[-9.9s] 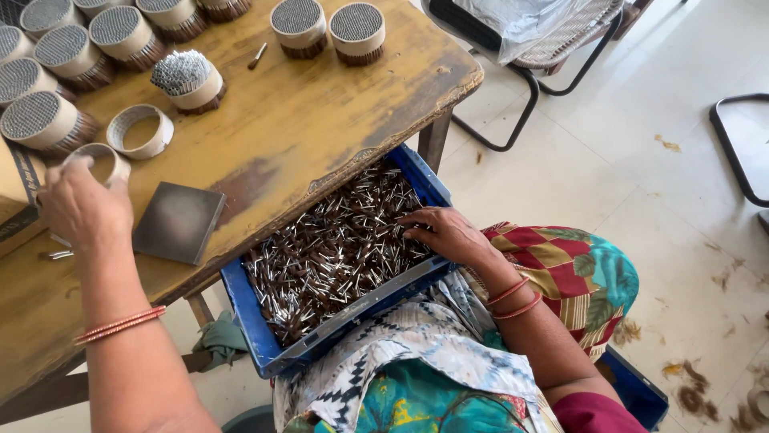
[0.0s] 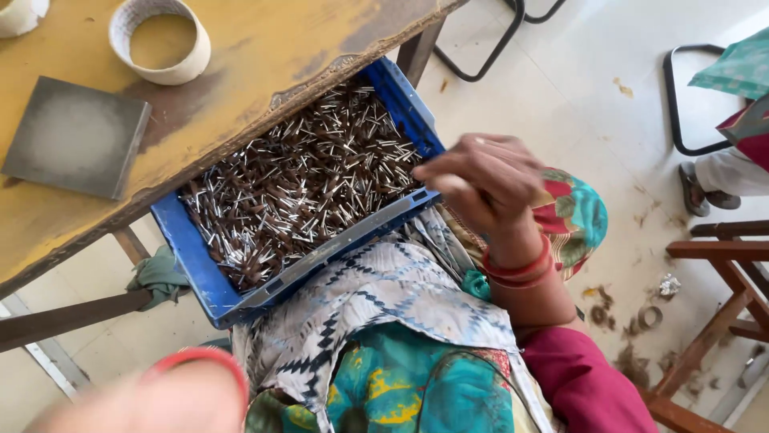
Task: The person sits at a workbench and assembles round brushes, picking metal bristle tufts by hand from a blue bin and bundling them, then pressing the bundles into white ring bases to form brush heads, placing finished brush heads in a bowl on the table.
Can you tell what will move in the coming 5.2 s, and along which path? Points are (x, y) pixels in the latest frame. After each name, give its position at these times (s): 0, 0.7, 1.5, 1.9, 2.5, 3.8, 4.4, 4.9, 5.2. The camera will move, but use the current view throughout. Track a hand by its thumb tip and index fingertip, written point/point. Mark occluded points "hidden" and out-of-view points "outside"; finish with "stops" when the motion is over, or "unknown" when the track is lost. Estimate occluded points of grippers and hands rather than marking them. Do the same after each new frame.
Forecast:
handful of metal-tipped bristle tufts: hidden hidden (346, 164) (321, 189) (330, 190) (330, 179) (325, 167) (336, 185) (341, 167)
left hand: (314, 423)/(305, 400) (348, 148)/(298, 125) (344, 197)/(327, 165) (300, 159)/(323, 171) (353, 207)/(350, 188) (351, 192)/(334, 156) (340, 163)/(337, 160) (338, 165)/(346, 163) (348, 183)/(336, 159)
right hand: (437, 170)/(428, 168) (368, 210)/(390, 204) (354, 191)/(346, 127) (335, 178)/(331, 163) (355, 181)/(346, 171) (342, 192)/(328, 165) (343, 184)/(340, 169) (359, 172)/(343, 158) (341, 187)/(330, 151)

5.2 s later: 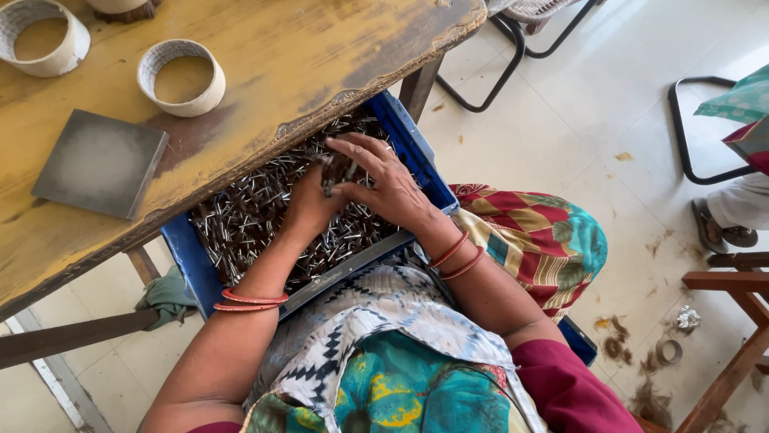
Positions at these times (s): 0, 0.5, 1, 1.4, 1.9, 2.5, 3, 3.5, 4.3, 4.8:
handful of metal-tipped bristle tufts: (338, 172) (325, 194) (330, 180) (322, 186) (336, 183) (326, 183) (331, 191) (313, 185) (325, 173) (331, 170)
left hand: (345, 189)/(335, 166) (310, 153)/(333, 165) (350, 199)/(336, 173) (330, 166)/(334, 163) (358, 194)/(350, 176) (349, 187)/(353, 170) (331, 159)/(344, 160) (312, 154)/(317, 155) (345, 190)/(332, 171) (344, 180)/(339, 166)
right hand: (336, 189)/(325, 155) (338, 186)/(326, 173) (344, 190)/(327, 180) (336, 191)/(326, 168) (353, 179)/(338, 166) (328, 219)/(316, 143) (360, 174)/(338, 162) (335, 212)/(321, 200) (349, 184)/(332, 175) (336, 183)/(328, 152)

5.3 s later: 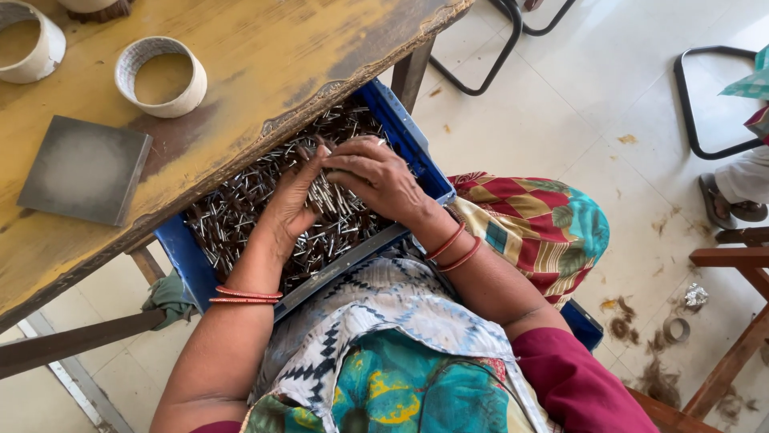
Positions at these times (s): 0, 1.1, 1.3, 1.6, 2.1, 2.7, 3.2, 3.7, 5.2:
handful of metal-tipped bristle tufts: (324, 188) (322, 188) (325, 174) (317, 174) (308, 182) (320, 179) (323, 182) (326, 173) (328, 176)
left hand: (320, 155)/(330, 153) (322, 162)/(325, 153) (350, 188)/(351, 165) (340, 186)/(335, 174) (307, 150)/(313, 151) (333, 161)/(335, 158) (338, 174)/(329, 158) (351, 190)/(350, 179) (349, 193)/(339, 169)
right hand: (338, 182)/(329, 157) (322, 212)/(312, 156) (329, 207)/(320, 145) (343, 186)/(326, 174) (332, 203)/(303, 196) (334, 188)/(331, 171) (343, 177)/(334, 163) (328, 209)/(318, 148) (339, 190)/(324, 172)

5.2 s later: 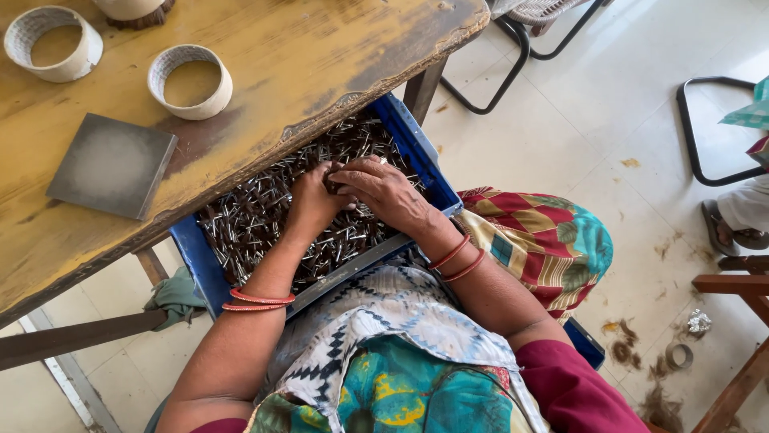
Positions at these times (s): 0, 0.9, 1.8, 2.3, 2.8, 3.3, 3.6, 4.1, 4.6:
left hand: (355, 196)/(345, 172) (362, 202)/(368, 180) (336, 156)/(348, 156) (349, 181)/(349, 166) (341, 168)/(342, 162) (355, 180)/(360, 167) (358, 191)/(357, 173) (360, 191)/(361, 179) (336, 169)/(340, 161)
right hand: (347, 192)/(332, 175) (339, 219)/(317, 160) (352, 184)/(345, 169) (335, 207)/(328, 166) (352, 174)/(339, 163) (329, 223)/(320, 153) (335, 226)/(324, 170) (352, 191)/(338, 180) (338, 212)/(324, 168)

